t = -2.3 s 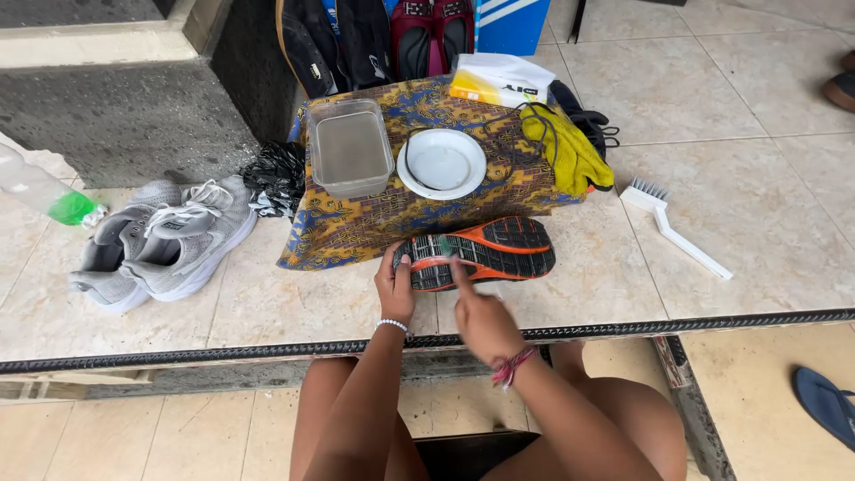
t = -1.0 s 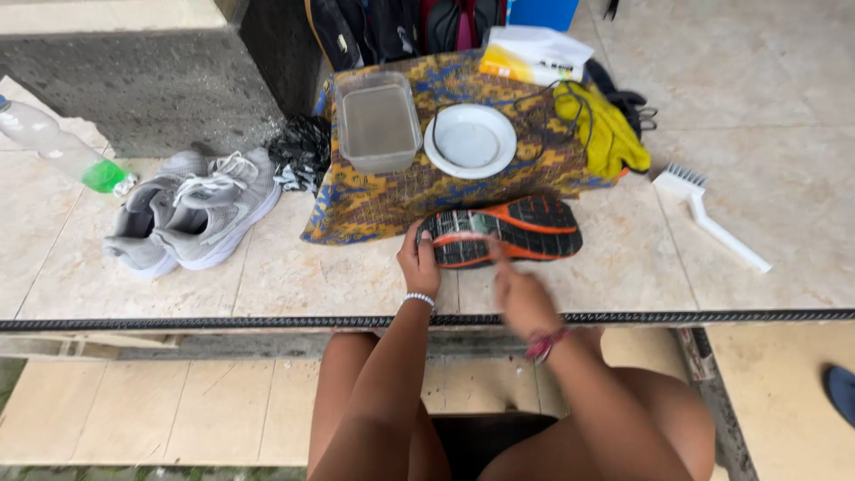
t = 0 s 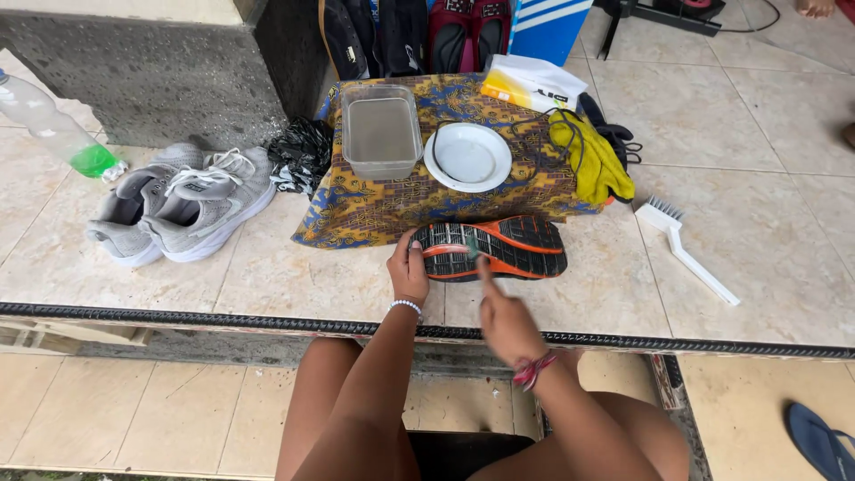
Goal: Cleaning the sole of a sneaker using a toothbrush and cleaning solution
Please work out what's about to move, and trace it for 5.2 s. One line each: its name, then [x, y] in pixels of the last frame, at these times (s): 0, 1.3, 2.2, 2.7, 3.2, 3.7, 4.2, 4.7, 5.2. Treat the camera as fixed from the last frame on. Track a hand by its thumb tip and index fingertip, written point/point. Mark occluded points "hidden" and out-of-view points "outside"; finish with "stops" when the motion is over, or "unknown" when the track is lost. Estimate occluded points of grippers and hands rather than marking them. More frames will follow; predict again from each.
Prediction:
green toothbrush: [477, 257] [436, 274] [471, 238] [471, 240] [437, 267] [452, 252] [487, 232] [446, 261] [435, 266]
right hand: [485, 299]/[482, 257] [456, 318]/[440, 278] [484, 278]/[479, 239] [478, 289]/[474, 248] [456, 319]/[444, 271] [471, 301]/[462, 255] [492, 283]/[491, 236] [460, 311]/[449, 264] [457, 309]/[442, 269]

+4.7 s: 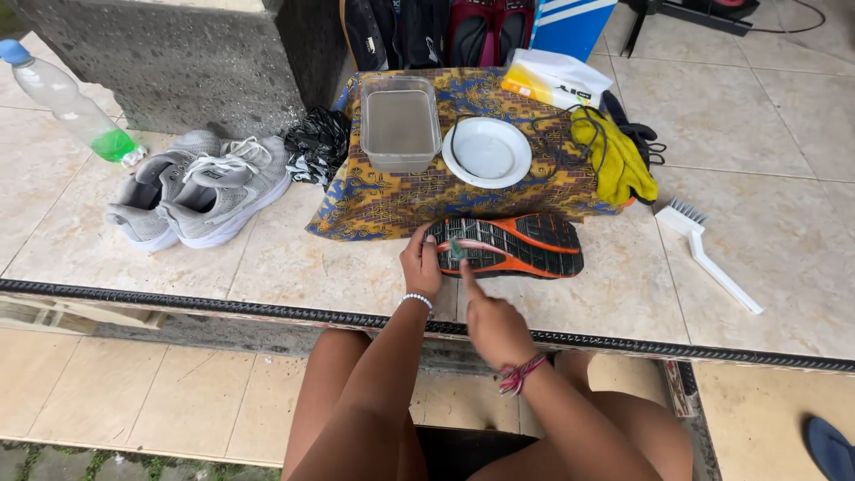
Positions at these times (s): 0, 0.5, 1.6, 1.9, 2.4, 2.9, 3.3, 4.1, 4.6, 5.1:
green toothbrush: [461, 258] [450, 263] [470, 239] [497, 230] [477, 243] [491, 225] [484, 236] [489, 231] [448, 258] [458, 251]
right hand: [474, 310]/[464, 262] [471, 308]/[456, 266] [478, 287]/[474, 246] [509, 273]/[504, 237] [496, 279]/[484, 249] [500, 270]/[495, 232] [498, 284]/[491, 244] [496, 280]/[494, 240] [461, 303]/[450, 266] [472, 291]/[463, 251]

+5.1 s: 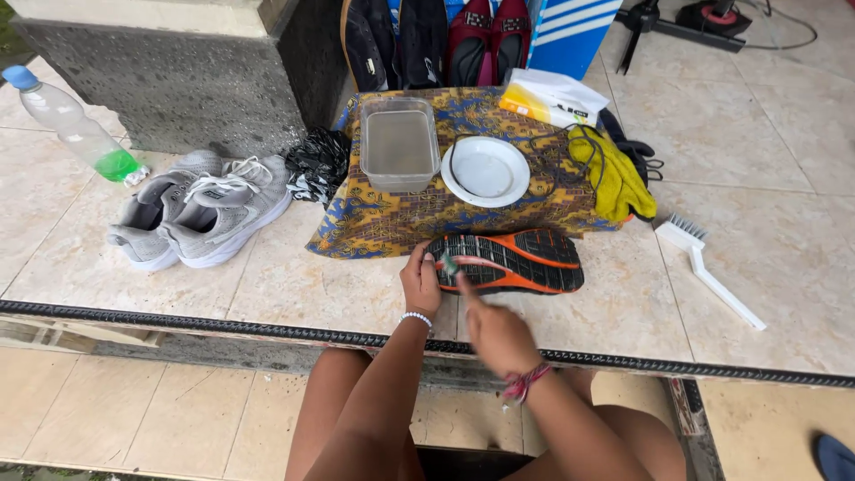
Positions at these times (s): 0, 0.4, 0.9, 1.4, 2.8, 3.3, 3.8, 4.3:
green toothbrush: [456, 271] [452, 269] [475, 252] [452, 279] [474, 267] [511, 249] [506, 252] [446, 278]
right hand: [470, 312]/[460, 272] [469, 312]/[460, 273] [491, 291]/[479, 258] [468, 324]/[457, 287] [489, 306]/[475, 268] [520, 292]/[514, 253] [510, 299]/[508, 254] [464, 326]/[447, 284]

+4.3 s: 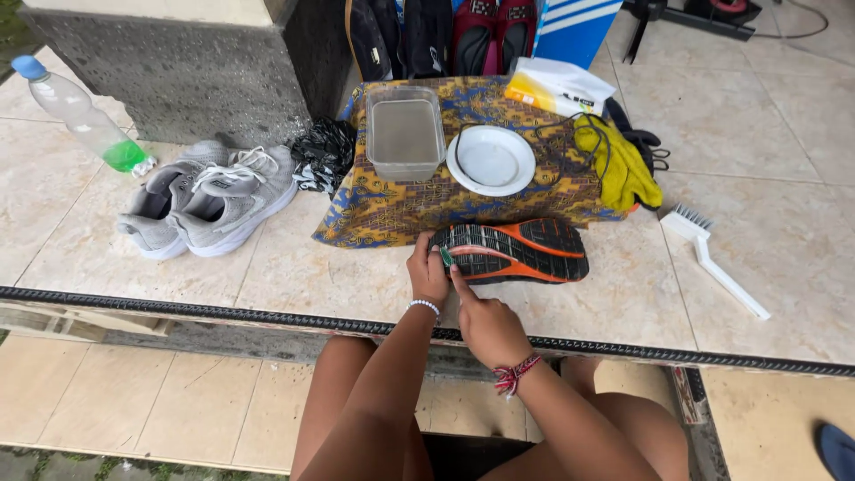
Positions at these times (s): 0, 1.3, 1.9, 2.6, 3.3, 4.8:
black and orange sneaker: [508, 253] [508, 246] [500, 247] [490, 247] stops
green toothbrush: [450, 263] [498, 245] [545, 236] [480, 260] [516, 227] [543, 244]
left hand: [433, 249]/[442, 242] [433, 248]/[439, 238] [476, 232]/[470, 227] [463, 225]/[460, 227] stops
right hand: [469, 310]/[452, 268] [510, 285]/[498, 250] [549, 275]/[542, 240] [493, 303]/[481, 264] [514, 264]/[510, 228] [547, 277]/[543, 243]

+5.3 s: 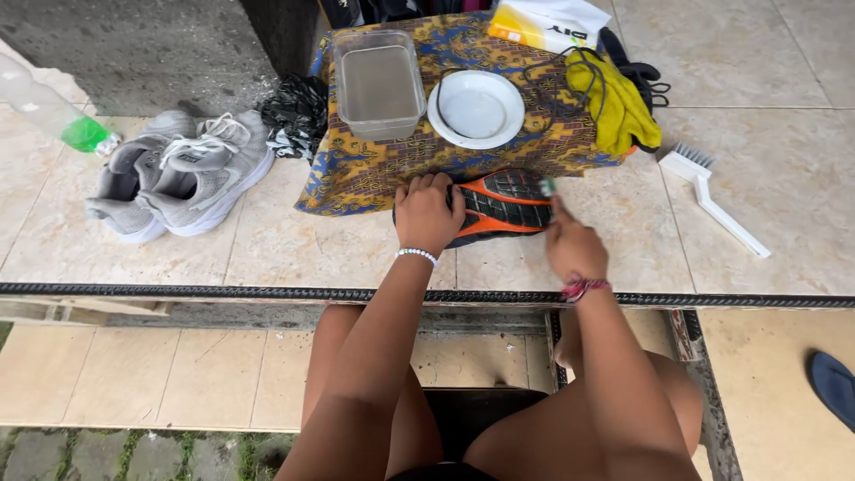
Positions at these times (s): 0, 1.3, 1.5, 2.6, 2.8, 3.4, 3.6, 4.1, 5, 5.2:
black and orange sneaker: [477, 207] [480, 207] [478, 209] [479, 212] [476, 209] [475, 209] [476, 208] [476, 207] [481, 224] [462, 220]
green toothbrush: [552, 194] [526, 194] [480, 222] [556, 189] [518, 205] [493, 203] [527, 190] [471, 213] [516, 190] [472, 215]
left hand: [454, 188]/[447, 186] [456, 194]/[450, 192] [453, 192]/[448, 190] [457, 202]/[450, 198] [455, 197]/[448, 192] [454, 193]/[449, 191] [452, 191]/[447, 190] [453, 188]/[449, 185] [484, 195]/[456, 193] [458, 191]/[430, 192]
right hand: [553, 223]/[547, 195] [532, 234]/[524, 201] [493, 265]/[484, 224] [555, 219]/[553, 195] [525, 252]/[513, 207] [500, 242]/[491, 230] [525, 238]/[522, 193] [486, 257]/[471, 217] [518, 240]/[519, 197] [485, 265]/[475, 223]

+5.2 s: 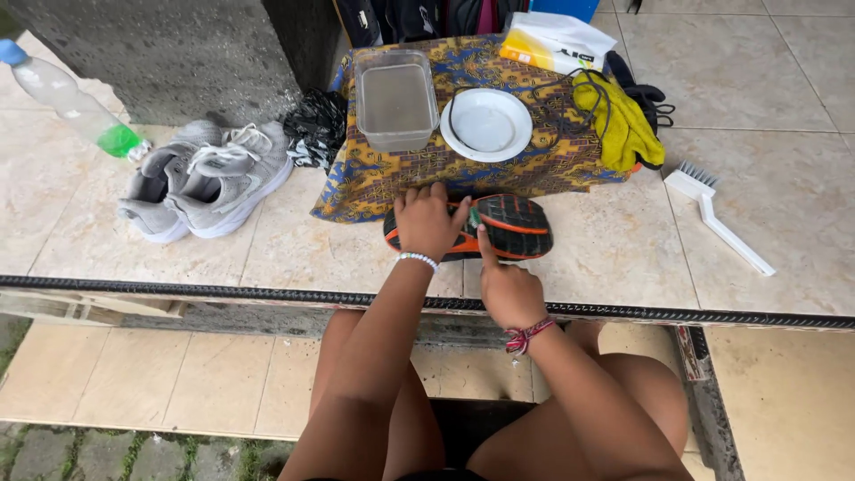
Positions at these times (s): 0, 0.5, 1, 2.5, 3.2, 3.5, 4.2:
green toothbrush: [478, 222] [510, 206] [517, 194] [482, 234] [507, 210] [496, 221] [503, 229]
right hand: [490, 270]/[481, 229] [519, 248]/[507, 209] [517, 234]/[516, 198] [502, 265]/[485, 247] [520, 243]/[512, 220] [504, 271]/[502, 234] [509, 277]/[506, 240]

